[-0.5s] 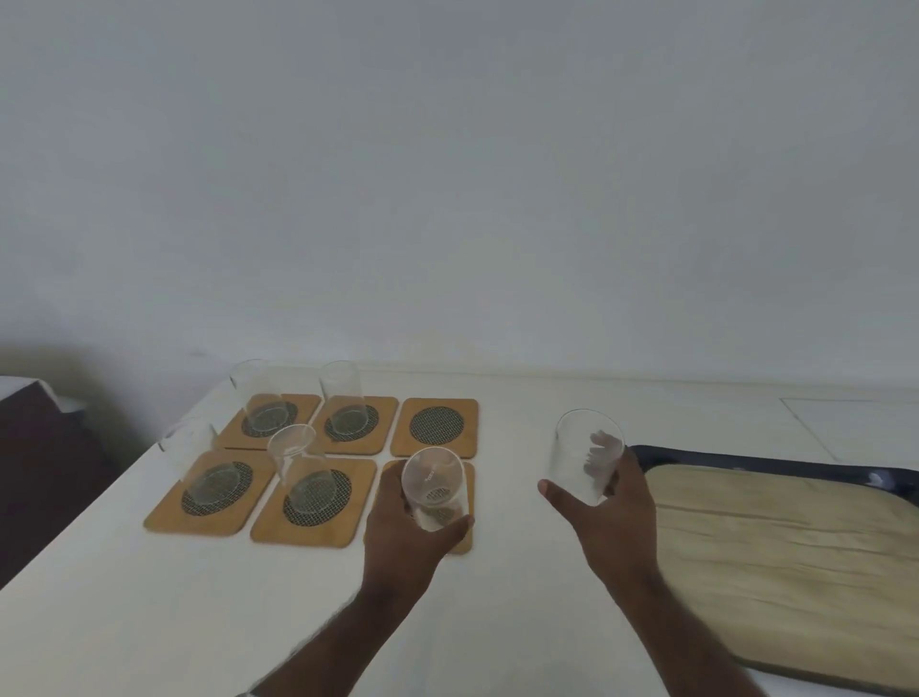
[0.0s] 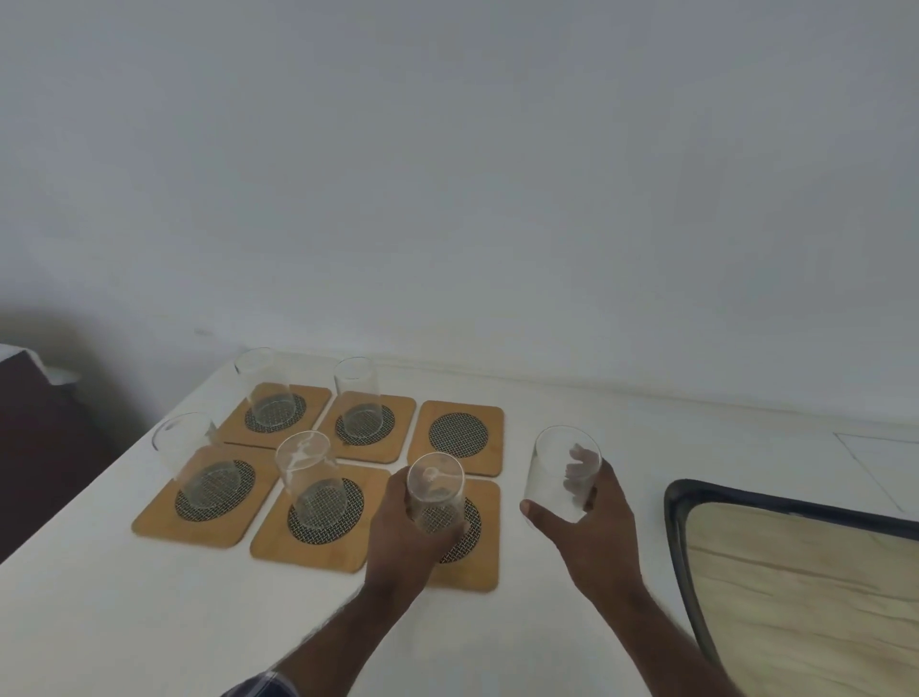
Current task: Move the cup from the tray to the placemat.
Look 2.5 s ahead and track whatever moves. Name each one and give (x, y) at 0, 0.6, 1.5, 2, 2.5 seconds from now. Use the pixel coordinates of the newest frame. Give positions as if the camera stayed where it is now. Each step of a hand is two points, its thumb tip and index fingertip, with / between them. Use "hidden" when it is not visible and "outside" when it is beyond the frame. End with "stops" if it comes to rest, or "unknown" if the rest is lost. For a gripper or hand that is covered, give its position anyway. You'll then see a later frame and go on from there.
clear drinking glass: (561, 473) (510, 439) (458, 399) (453, 401) (451, 406)
right hand: (522, 508)/(567, 453) (480, 470)/(517, 430) (439, 426)/(471, 390) (432, 431)/(473, 391) (504, 433)/(549, 404)

